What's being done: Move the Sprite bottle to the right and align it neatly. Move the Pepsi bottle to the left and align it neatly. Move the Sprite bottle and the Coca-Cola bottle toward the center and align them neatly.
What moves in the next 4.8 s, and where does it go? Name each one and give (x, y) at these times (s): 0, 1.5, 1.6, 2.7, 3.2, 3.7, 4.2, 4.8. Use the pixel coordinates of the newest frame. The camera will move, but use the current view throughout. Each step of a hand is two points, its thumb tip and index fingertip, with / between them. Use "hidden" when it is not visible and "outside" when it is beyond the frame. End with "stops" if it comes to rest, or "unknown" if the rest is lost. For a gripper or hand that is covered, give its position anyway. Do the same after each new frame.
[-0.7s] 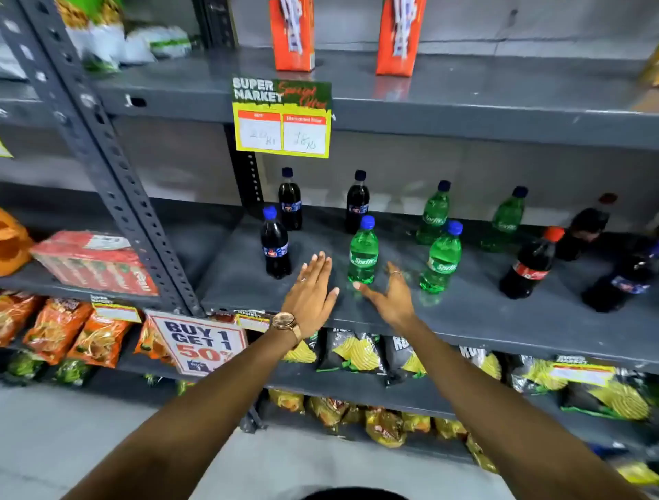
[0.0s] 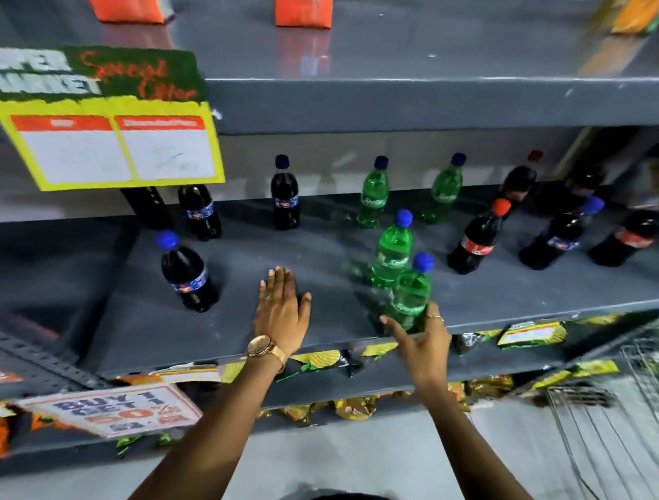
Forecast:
green Sprite bottle with blue cap: (410, 294) (431, 245) (431, 245) (431, 245) (431, 245) (431, 245) (447, 246) (472, 241)
Pepsi bottle with blue cap: (559, 237) (539, 259) (513, 274) (301, 260) (298, 261) stops
Coca-Cola bottle with red cap: (478, 239) (478, 239) (478, 239) (478, 239) (478, 239) (478, 239) (504, 248) (541, 233)
left hand: (305, 293)/(285, 269) (312, 291)/(289, 266) (314, 292)/(291, 266) (280, 292)/(265, 267) (277, 293)/(260, 268) (461, 309)/(428, 280) (461, 267)/(428, 265) (496, 260)/(452, 259)
right hand: (382, 317)/(405, 304) (511, 281)/(533, 272) (487, 300)/(505, 285) (283, 288)/(307, 265) (278, 291)/(306, 260) (464, 279)/(493, 263) (485, 276)/(496, 257) (517, 259)/(532, 240)

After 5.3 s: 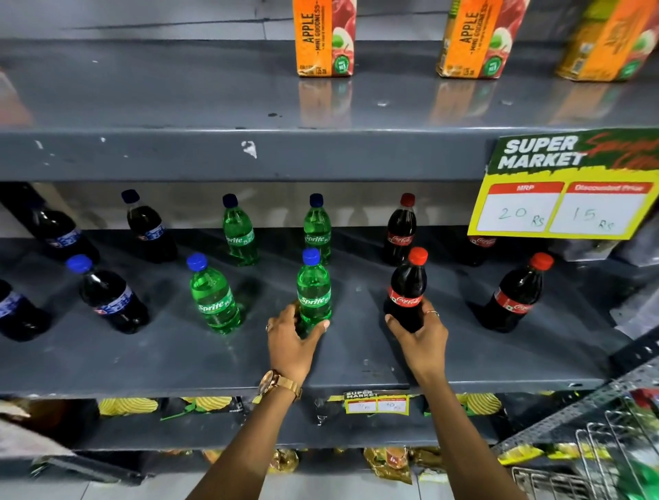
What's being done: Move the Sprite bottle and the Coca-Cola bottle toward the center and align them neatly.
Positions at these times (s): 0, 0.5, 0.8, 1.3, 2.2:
Coca-Cola bottle with red cap: (408, 290) (419, 290) stops
right hand: (389, 319)/(404, 297) (397, 322)/(413, 301) (396, 314)/(418, 304) (398, 314)/(419, 304) (394, 325)/(449, 316)

